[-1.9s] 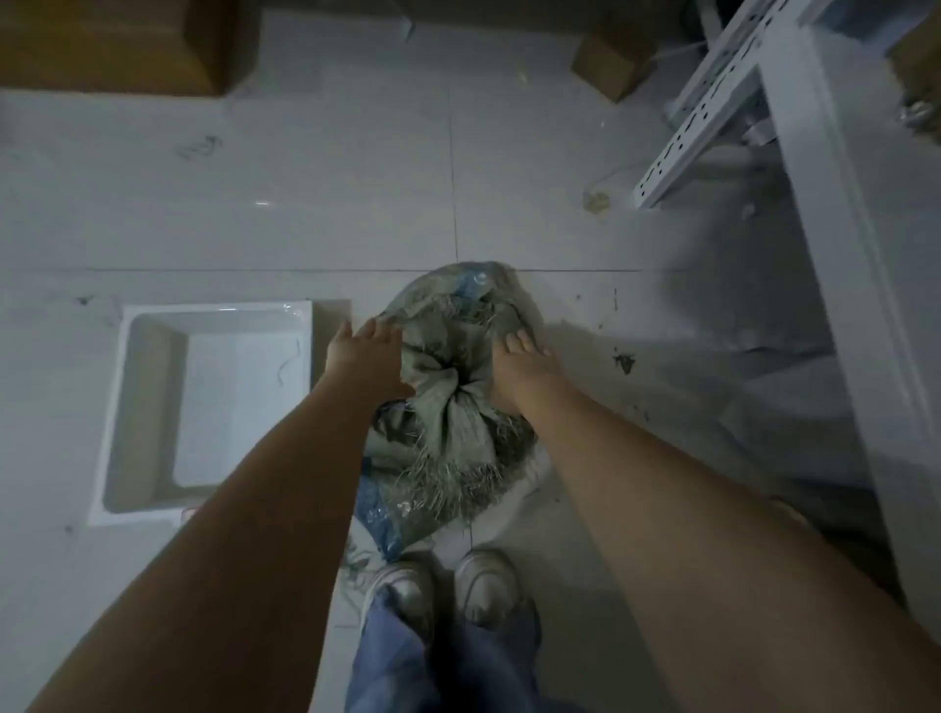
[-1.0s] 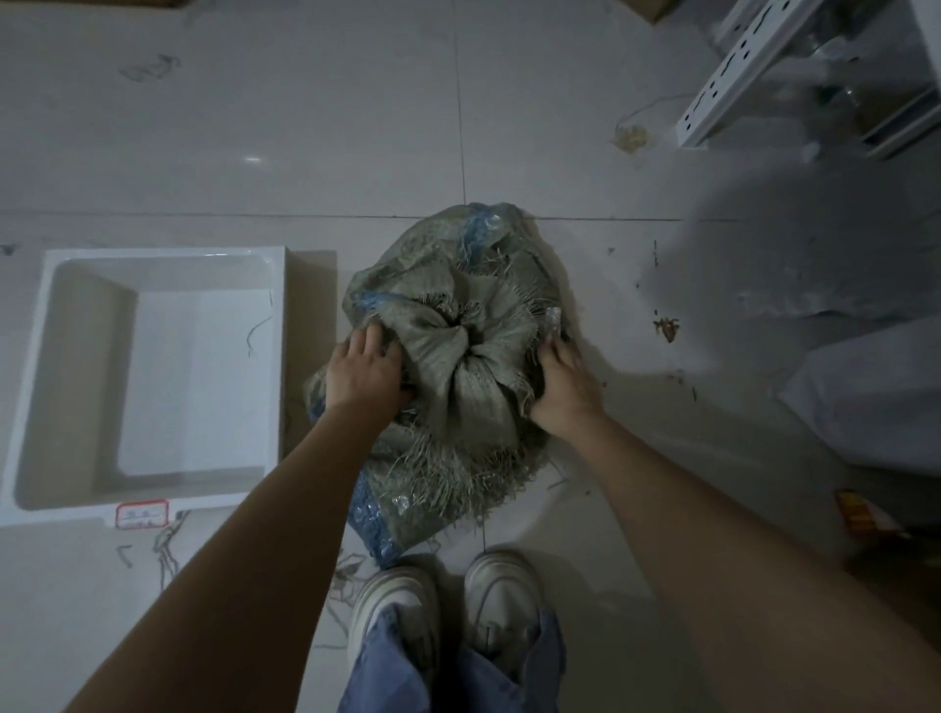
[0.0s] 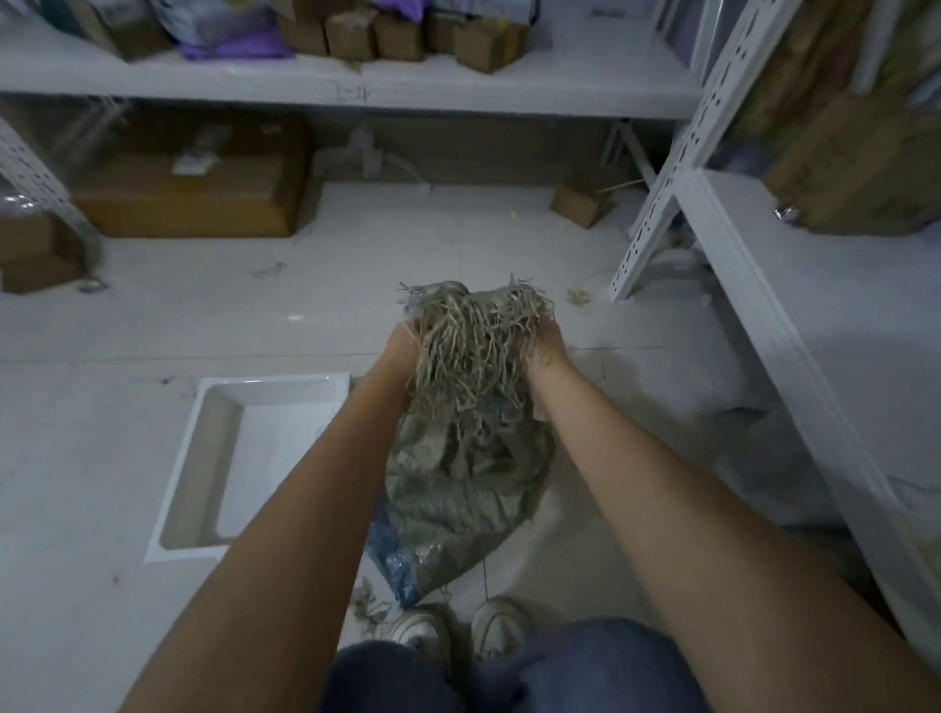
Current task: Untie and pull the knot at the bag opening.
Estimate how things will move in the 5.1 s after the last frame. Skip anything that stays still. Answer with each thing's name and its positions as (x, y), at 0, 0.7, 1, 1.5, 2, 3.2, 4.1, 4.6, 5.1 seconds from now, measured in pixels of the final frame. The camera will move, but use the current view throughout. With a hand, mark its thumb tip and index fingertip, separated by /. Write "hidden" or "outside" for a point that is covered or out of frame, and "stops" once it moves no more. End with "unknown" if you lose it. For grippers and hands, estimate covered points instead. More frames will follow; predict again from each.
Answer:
green woven sack with blue stripe: (465, 441) (470, 430) (465, 417) (460, 390) (453, 363) (461, 354) (469, 377) (486, 367) (510, 357)
short white rope tie: hidden hidden hidden hidden hidden (477, 299) (539, 292) (509, 291) (523, 265)
left hand: (433, 331)/(441, 336) (476, 332)/(459, 317) (433, 311)/(434, 313) (438, 258)/(437, 278) (335, 231)/(354, 248) (440, 215)/(433, 218) (303, 190)/(303, 189) (481, 279)/(501, 267) (544, 265)/(528, 237)
right hand: (529, 322)/(508, 326) (516, 306)/(505, 312) (544, 292)/(538, 293) (455, 322)/(473, 297) (496, 274)/(501, 282) (488, 284)/(461, 273) (483, 292)/(490, 298) (512, 242)/(526, 311) (540, 216)/(510, 239)

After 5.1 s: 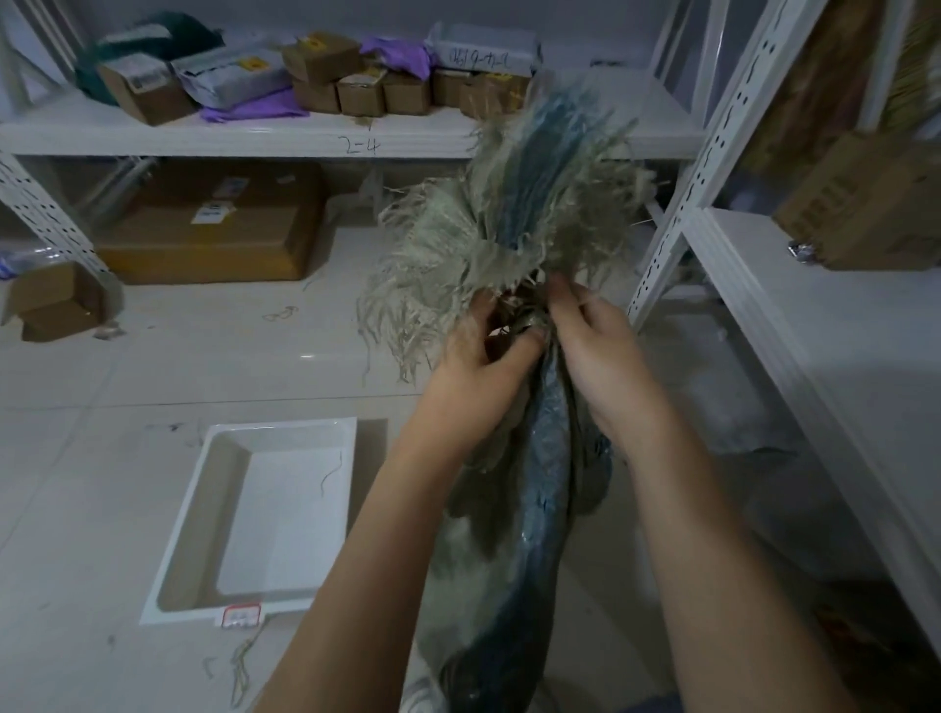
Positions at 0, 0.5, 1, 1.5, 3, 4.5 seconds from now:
green woven sack with blue stripe: (518, 426) (519, 425) (512, 429) (516, 436) (501, 442) (493, 435)
short white rope tie: (529, 323) (572, 309) (543, 328) (542, 335) (529, 339) (520, 332)
left hand: (552, 324)/(534, 293) (533, 323)/(536, 304) (528, 333)/(518, 333) (531, 323)/(532, 321) (522, 328)/(499, 317) (520, 325)/(514, 313)
right hand: (546, 272)/(515, 298) (609, 265)/(618, 255) (541, 335)/(534, 320) (541, 334)/(535, 327) (516, 342)/(515, 329) (516, 347)/(526, 318)

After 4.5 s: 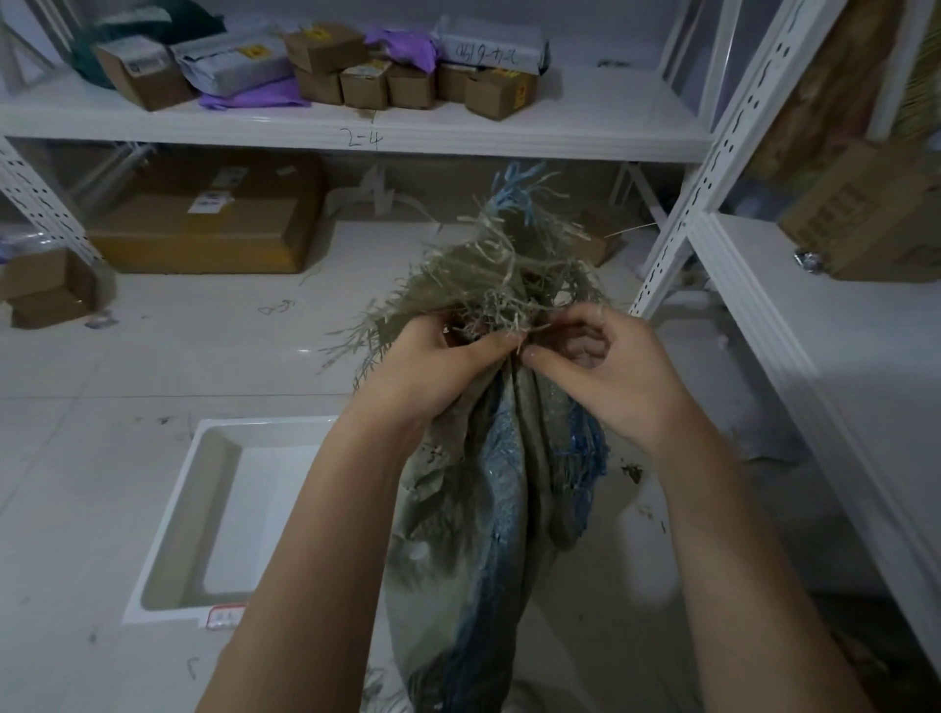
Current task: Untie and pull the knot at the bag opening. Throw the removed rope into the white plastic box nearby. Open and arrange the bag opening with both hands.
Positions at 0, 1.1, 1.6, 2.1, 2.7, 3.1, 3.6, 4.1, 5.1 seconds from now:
green woven sack with blue stripe: (493, 441) (463, 525) (459, 524) (457, 523) (443, 512) (443, 512) (443, 512) (443, 512) (469, 521)
short white rope tie: (523, 335) hidden (436, 470) (394, 461) (374, 459) (297, 495) hidden hidden hidden
left hand: (524, 327)/(517, 315) (460, 473)/(441, 474) (445, 473)/(444, 470) (365, 444)/(366, 442) (345, 460)/(338, 455) (271, 487)/(277, 474) (250, 571)/(250, 559) (249, 574)/(248, 570) (464, 438)/(462, 453)
right hand: (518, 350)/(529, 321) (474, 492)/(487, 478) (472, 490)/(487, 478) (487, 483)/(512, 467) (392, 445)/(391, 446) (297, 472)/(300, 479) (286, 547)/(286, 552) (289, 558)/(291, 565) (522, 456)/(505, 472)

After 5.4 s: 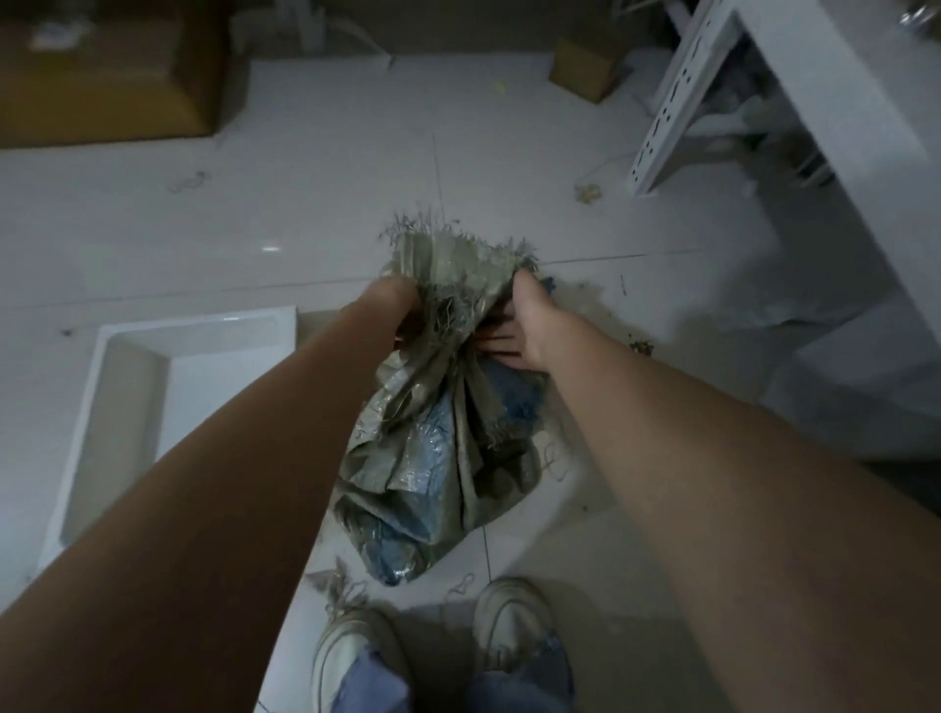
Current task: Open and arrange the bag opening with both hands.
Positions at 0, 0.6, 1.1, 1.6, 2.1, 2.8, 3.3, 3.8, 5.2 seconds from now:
green woven sack with blue stripe: (445, 404) (443, 394) (457, 427) (425, 407) (431, 426) (406, 424) (435, 423) (430, 519) hidden
left hand: (416, 309)/(422, 312) (397, 108)/(469, 257) (456, 287)/(475, 373) (418, 285)/(403, 334) (340, 342)/(352, 354) (394, 427)/(334, 304) (237, 332)/(265, 294) (248, 336)/(298, 299) (476, 423)/(465, 382)
right hand: (511, 274)/(473, 317) (578, 158)/(480, 249) (478, 380)/(460, 347) (529, 266)/(457, 331) (484, 326)/(482, 335) (501, 292)/(485, 309) (640, 266)/(647, 277) (401, 409)/(493, 320) unknown

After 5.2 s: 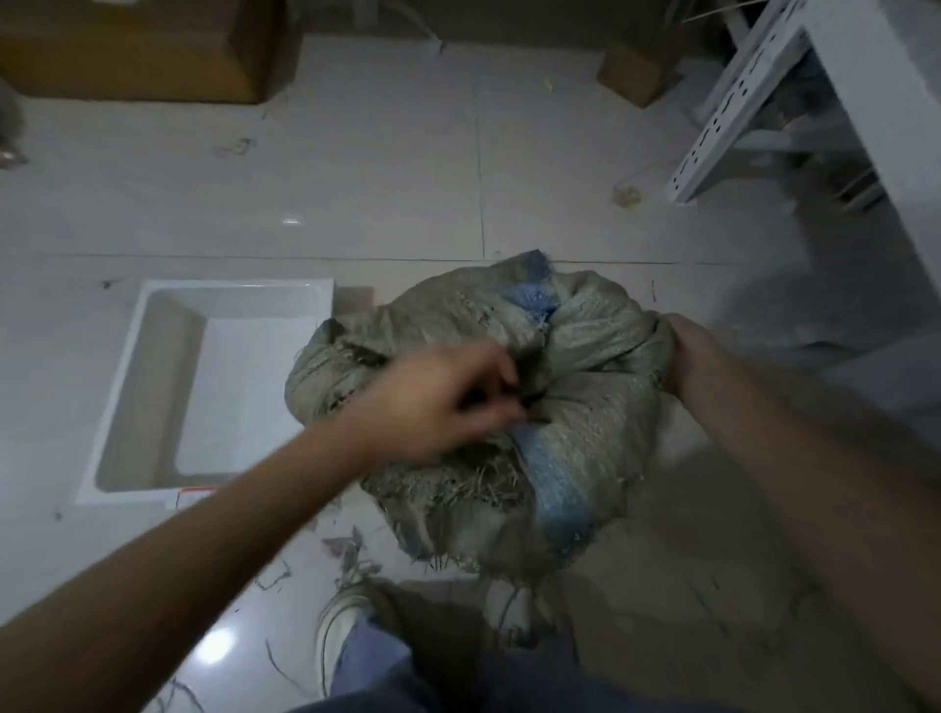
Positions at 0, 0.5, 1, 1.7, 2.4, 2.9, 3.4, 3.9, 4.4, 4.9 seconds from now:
green woven sack with blue stripe: hidden (471, 424) (465, 410) (473, 437) (460, 432) (474, 395) (471, 412) (463, 414) (477, 430) (482, 422)
left hand: (525, 406)/(515, 366) (458, 567)/(465, 477) (428, 468)/(450, 456) (419, 438)/(443, 395) (387, 431)/(404, 408) (377, 449)/(441, 420) (461, 393)/(472, 320) (407, 322)/(415, 328) (443, 369)/(407, 356) (485, 339)/(513, 287)

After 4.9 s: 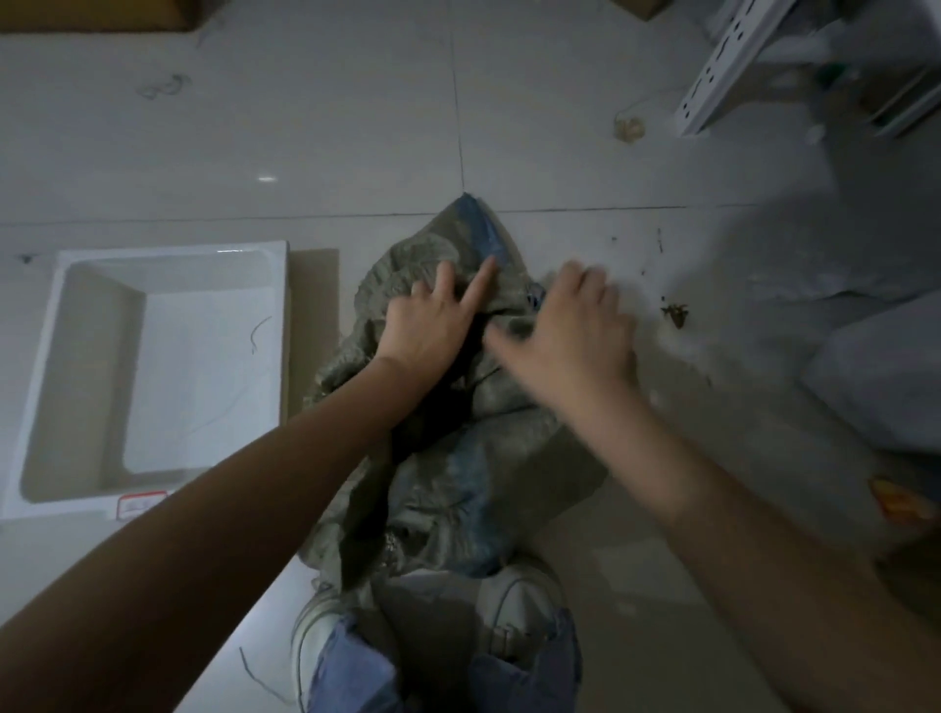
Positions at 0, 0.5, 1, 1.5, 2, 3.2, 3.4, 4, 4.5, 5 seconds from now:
green woven sack with blue stripe: (463, 404) (461, 382) (489, 407) (486, 408) (488, 456) (458, 389) (459, 393) (465, 419) (487, 407) (500, 397)
left hand: (463, 305)/(494, 240) (333, 266)/(350, 255) (339, 331)/(358, 337) (454, 509)/(474, 401) (389, 554)/(437, 466) (381, 312)/(356, 294) (368, 300)/(368, 298) (442, 390)/(450, 379) (393, 340)/(436, 310) (419, 443)/(427, 353)
right hand: (492, 311)/(567, 269) (588, 365)/(575, 349) (626, 359)/(607, 366) (463, 540)/(463, 435) (578, 541)/(561, 498) (543, 311)/(548, 314) (571, 315)/(560, 317) (473, 406)/(475, 402) (560, 516)/(536, 426) (578, 390)/(559, 304)

